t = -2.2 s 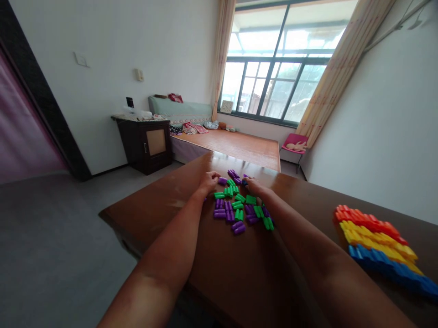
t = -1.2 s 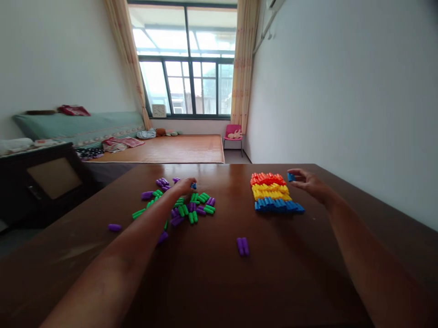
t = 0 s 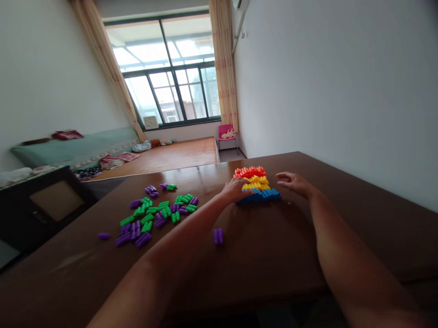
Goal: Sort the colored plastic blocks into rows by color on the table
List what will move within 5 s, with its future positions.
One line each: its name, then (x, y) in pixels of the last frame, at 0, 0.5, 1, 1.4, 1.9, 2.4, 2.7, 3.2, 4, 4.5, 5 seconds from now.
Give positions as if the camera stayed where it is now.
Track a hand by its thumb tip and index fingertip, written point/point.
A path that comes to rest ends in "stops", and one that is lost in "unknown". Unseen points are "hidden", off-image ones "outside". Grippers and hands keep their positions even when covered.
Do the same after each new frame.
purple plastic block: (218, 237) (218, 237) (204, 221) (191, 198) hidden hidden hidden hidden hidden hidden hidden
green plastic block: hidden hidden hidden hidden hidden hidden hidden (183, 190) (216, 213) (237, 218) (251, 212)
green plastic block: hidden hidden hidden hidden hidden hidden hidden hidden hidden (218, 223) (237, 217)
left hand: (254, 194)/(250, 184) (158, 225)/(162, 216) (158, 236)/(163, 214) (148, 206)/(149, 201) (139, 213)/(141, 212) (155, 209)/(159, 207) (172, 206)/(176, 203) (167, 209)/(168, 206) (165, 211)/(172, 210) (214, 225)/(227, 222) (238, 224)/(238, 214)
right hand: (278, 183)/(276, 177) (247, 183)/(247, 179) (205, 226)/(202, 218) (186, 191)/(185, 189) (177, 205)/(176, 200) (210, 201)/(208, 197) (191, 196)/(185, 193) (184, 192)/(184, 191) (213, 217)/(213, 214) (238, 223)/(240, 218) (253, 219)/(252, 211)

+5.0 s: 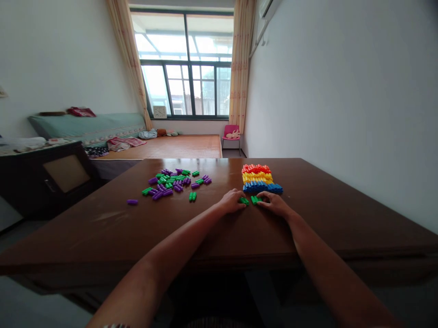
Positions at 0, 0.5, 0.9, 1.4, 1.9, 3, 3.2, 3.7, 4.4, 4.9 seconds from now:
left hand: (245, 206)/(245, 199) (251, 205)/(251, 197) (204, 189)/(206, 185) (169, 188)/(170, 187) (175, 188)/(177, 186) (179, 185)/(181, 183) (178, 185)/(181, 183) (173, 184)/(175, 181) (172, 181)/(174, 178) (188, 181)/(187, 179)
right hand: (258, 204)/(257, 199) (258, 201)/(258, 195) (247, 198)/(244, 195) (185, 187)/(181, 185) (181, 184)/(177, 178) (214, 200)/(212, 194) (212, 200)/(213, 195) (214, 204)/(211, 197) (213, 203)/(212, 196) (214, 194)/(213, 185)

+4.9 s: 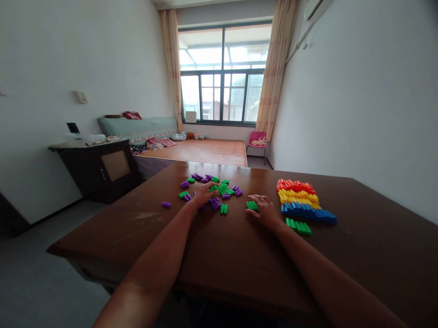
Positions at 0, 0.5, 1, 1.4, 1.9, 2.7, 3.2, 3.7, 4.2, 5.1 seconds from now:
green plastic block: (224, 210) (224, 210) (235, 206) (236, 202) (275, 212) (295, 221) (290, 220) (285, 219) (291, 219) hidden
green plastic block: hidden (252, 196) (262, 203) (260, 205) (321, 221) (320, 228) (323, 228) (325, 227) (328, 227) hidden
left hand: (221, 190)/(220, 187) (232, 197)/(235, 193) (237, 212)/(241, 203) (236, 208)/(240, 200) (271, 219)/(277, 210) (295, 230)/(290, 217) (291, 228)/(286, 216) (287, 227)/(284, 215) (292, 225)/(290, 216) (213, 191)/(214, 189)
right hand: (248, 209)/(247, 197) (257, 200)/(251, 196) (261, 204)/(258, 196) (262, 208)/(256, 199) (326, 228)/(317, 218) (325, 233)/(322, 225) (320, 232)/(321, 225) (322, 232)/(321, 224) (319, 229)/(323, 225) (263, 214)/(257, 208)

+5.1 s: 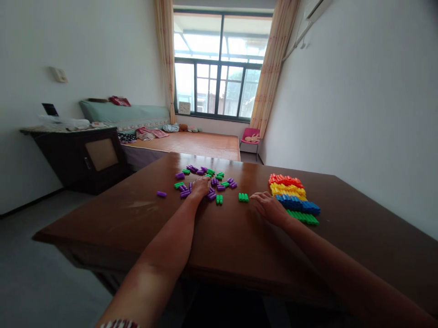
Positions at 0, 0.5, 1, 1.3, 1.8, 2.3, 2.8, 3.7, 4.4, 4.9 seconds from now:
green three-peg block: (243, 197) (246, 198) (246, 199) (246, 199) (253, 194) (296, 208) (294, 210) hidden hidden hidden
green plastic block: hidden hidden hidden (208, 187) (208, 177) (272, 197) (279, 206) (278, 211) hidden hidden
right hand: (256, 204)/(251, 199) (248, 202)/(243, 193) (247, 202)/(243, 196) (247, 203)/(243, 196) (254, 199)/(252, 195) (298, 212)/(295, 207) (301, 214)/(297, 208) (288, 216)/(282, 210) (217, 176)/(216, 172) (213, 173)/(212, 168)

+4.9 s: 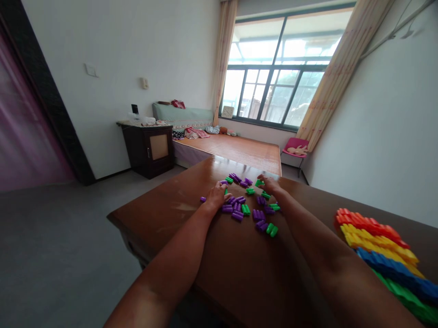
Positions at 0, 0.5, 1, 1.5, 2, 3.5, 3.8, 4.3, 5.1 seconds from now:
green plastic block: (259, 183) (301, 237) (305, 242) (435, 273) (435, 300) hidden hidden hidden hidden
green plastic block: (226, 191) (228, 190) (264, 206) (324, 235) (398, 275) hidden hidden hidden hidden
green plastic block: hidden hidden hidden hidden hidden (270, 192) (270, 192) (267, 192) (297, 190)
green plastic block: hidden hidden hidden (231, 179) (231, 179) (231, 179) (231, 179) (230, 179) (243, 176)
left hand: (231, 195)/(228, 189) (233, 193)/(232, 186) (267, 215)/(266, 202) (326, 246)/(330, 233) (407, 291)/(404, 274) (316, 248)/(314, 238) (260, 204)/(260, 202) (228, 180)/(231, 178) (245, 181)/(245, 178)
right hand: (259, 187)/(257, 181) (308, 244)/(293, 232) (308, 249)/(299, 238) (428, 278)/(416, 259) outside/(433, 294) outside (336, 251)/(325, 242) (274, 194)/(264, 188) (296, 195)/(292, 188)

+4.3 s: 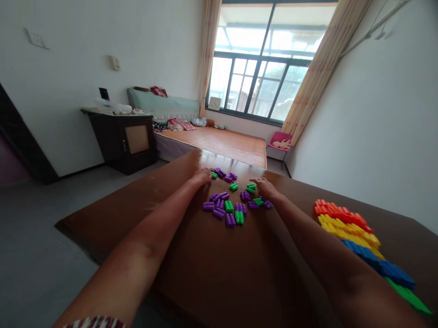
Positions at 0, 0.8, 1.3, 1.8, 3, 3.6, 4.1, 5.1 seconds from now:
green plastic block: (252, 187) (280, 185) outside outside outside hidden hidden hidden
green plastic block: (214, 175) (227, 171) (300, 221) (373, 259) hidden hidden hidden hidden
green plastic block: (229, 206) (229, 206) (229, 206) (229, 206) (229, 206) (228, 206) (228, 206) (349, 241)
green plastic block: (258, 201) (258, 201) (258, 201) (258, 201) (258, 201) (258, 201) (257, 202) (420, 283)
left hand: (212, 176)/(215, 173) (229, 176)/(229, 173) (306, 234)/(304, 219) (373, 274)/(367, 253) (432, 314)/(415, 290) (239, 209)/(241, 205) (223, 211)/(233, 206) (349, 251)/(351, 236)
right hand: (258, 189)/(249, 183) (279, 190)/(275, 183) outside/(426, 247) (434, 317)/(412, 288) outside (321, 230)/(310, 219) (257, 206)/(253, 203) (425, 291)/(425, 285)

